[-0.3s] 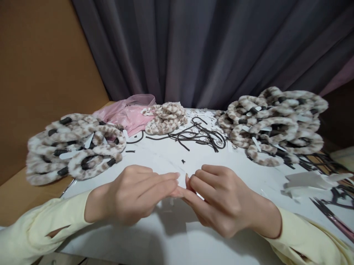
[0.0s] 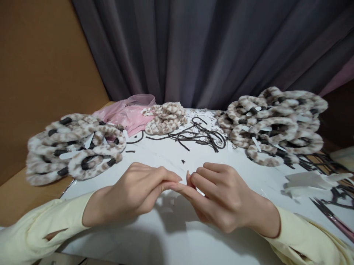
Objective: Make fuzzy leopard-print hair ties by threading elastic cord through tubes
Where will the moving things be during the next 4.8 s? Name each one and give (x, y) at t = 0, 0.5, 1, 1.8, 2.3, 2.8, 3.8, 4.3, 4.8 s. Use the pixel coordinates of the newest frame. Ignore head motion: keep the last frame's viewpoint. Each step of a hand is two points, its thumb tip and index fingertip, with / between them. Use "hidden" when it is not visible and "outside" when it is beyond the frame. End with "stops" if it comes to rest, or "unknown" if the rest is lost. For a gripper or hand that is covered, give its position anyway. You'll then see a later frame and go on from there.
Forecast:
left hand: (174, 182)/(178, 185) (169, 186)/(172, 195) (168, 182)/(163, 198) (168, 190)/(181, 189) unknown
right hand: (190, 190)/(179, 186) (192, 193)/(186, 196) (192, 195)/(185, 198) (189, 206)/(181, 195) (190, 207)/(184, 199) (188, 209)/(185, 201) (190, 203)/(185, 196) (191, 206)/(187, 202) (190, 205)/(187, 201)

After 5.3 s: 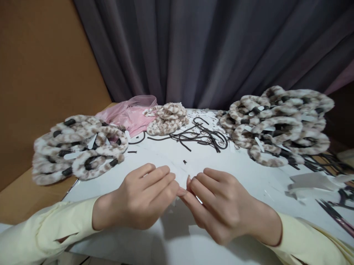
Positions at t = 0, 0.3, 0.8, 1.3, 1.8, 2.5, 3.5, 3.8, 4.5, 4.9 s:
left hand: (176, 189)/(177, 188) (174, 190)/(177, 193) (161, 187)/(171, 201) (168, 185)/(178, 190) (175, 180)/(178, 185) (176, 185)/(171, 191) (175, 201)/(173, 201) (173, 205)/(181, 208) (163, 212)/(185, 192) (180, 192)/(189, 193)
right hand: (193, 199)/(192, 203) (193, 198)/(192, 205) (189, 197)/(189, 204) (190, 196)/(177, 191) (188, 191)/(180, 188) (188, 190)/(184, 191) (192, 211)/(178, 195) (192, 211)/(175, 195) (194, 218)/(173, 198) (193, 210)/(181, 198)

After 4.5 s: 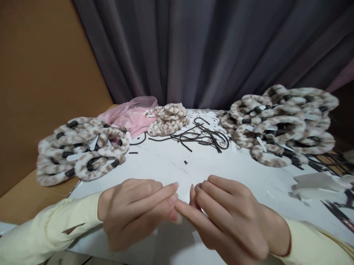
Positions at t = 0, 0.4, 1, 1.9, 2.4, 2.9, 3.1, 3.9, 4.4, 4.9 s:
left hand: (163, 213)/(185, 193) (180, 193)/(189, 194) (173, 197)/(177, 207) (171, 198)/(180, 204) (166, 194)/(175, 209) (170, 201)/(184, 204) (172, 201)/(191, 202) (172, 198)/(180, 201) (172, 206)/(202, 198) (184, 208)/(179, 210)
right hand: (194, 219)/(174, 198) (193, 211)/(181, 199) (194, 215)/(179, 198) (189, 217)/(178, 205) (189, 216)/(175, 202) (189, 217)/(185, 209) (198, 209)/(183, 206) (193, 210)/(180, 214) (193, 210)/(182, 214) (194, 213)/(170, 206)

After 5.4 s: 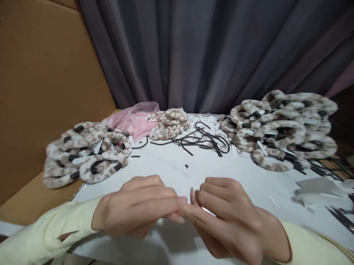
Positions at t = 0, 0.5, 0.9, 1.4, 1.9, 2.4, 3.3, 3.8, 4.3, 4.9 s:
left hand: (170, 209)/(197, 204) (176, 209)/(196, 204) (169, 206)/(196, 199) (181, 194)/(191, 198) (179, 165)/(171, 171) (178, 166)/(175, 171) (179, 168)/(172, 173) (178, 167)/(172, 174) (180, 169)/(172, 176) (180, 170)/(173, 176)
right hand: (193, 212)/(174, 207) (193, 213)/(171, 205) (196, 210)/(170, 199) (196, 198)/(174, 197) (187, 178)/(169, 178) (189, 179)/(173, 183) (188, 180)/(169, 180) (186, 180)/(170, 182) (186, 181)/(170, 183) (187, 182)/(170, 185)

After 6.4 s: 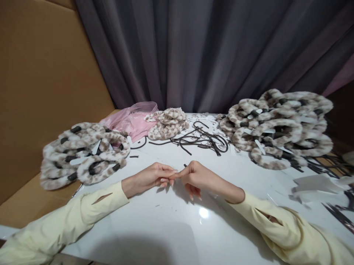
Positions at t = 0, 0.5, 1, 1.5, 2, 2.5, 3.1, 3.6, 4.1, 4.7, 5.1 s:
left hand: (178, 173)/(175, 181) (180, 174)/(173, 179) (179, 173)/(175, 180) (179, 171)/(175, 179) (181, 174)/(179, 184) (179, 173)/(174, 181) (177, 172)/(174, 179) (177, 170)/(173, 178) (177, 170)/(176, 181) (177, 170)/(174, 177) (176, 168)/(172, 173)
right hand: (187, 183)/(171, 189) (187, 185)/(175, 195) (188, 185)/(171, 192) (187, 184)/(173, 192) (186, 184)/(178, 191) (186, 186)/(179, 195) (188, 185)/(170, 190) (187, 184)/(168, 188) (187, 183)/(171, 187) (187, 183)/(169, 187) (186, 182)/(167, 183)

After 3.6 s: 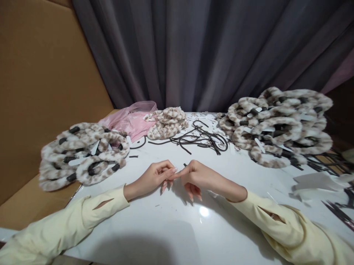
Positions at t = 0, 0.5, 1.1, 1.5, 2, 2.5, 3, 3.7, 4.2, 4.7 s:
left hand: (177, 170)/(173, 177) (177, 170)/(176, 180) (177, 169)/(173, 177) (175, 167)/(172, 173) (176, 167)/(175, 178) (178, 166)/(172, 174) (182, 215)/(173, 221) (173, 209)/(195, 209) unknown
right hand: (187, 184)/(168, 188) (187, 182)/(170, 187) (187, 182)/(169, 186) (186, 181)/(167, 183) (184, 180)/(177, 190) (185, 181)/(187, 197) (191, 219)/(182, 207) (193, 227)/(182, 213) (196, 229)/(184, 215) (197, 225)/(183, 212)

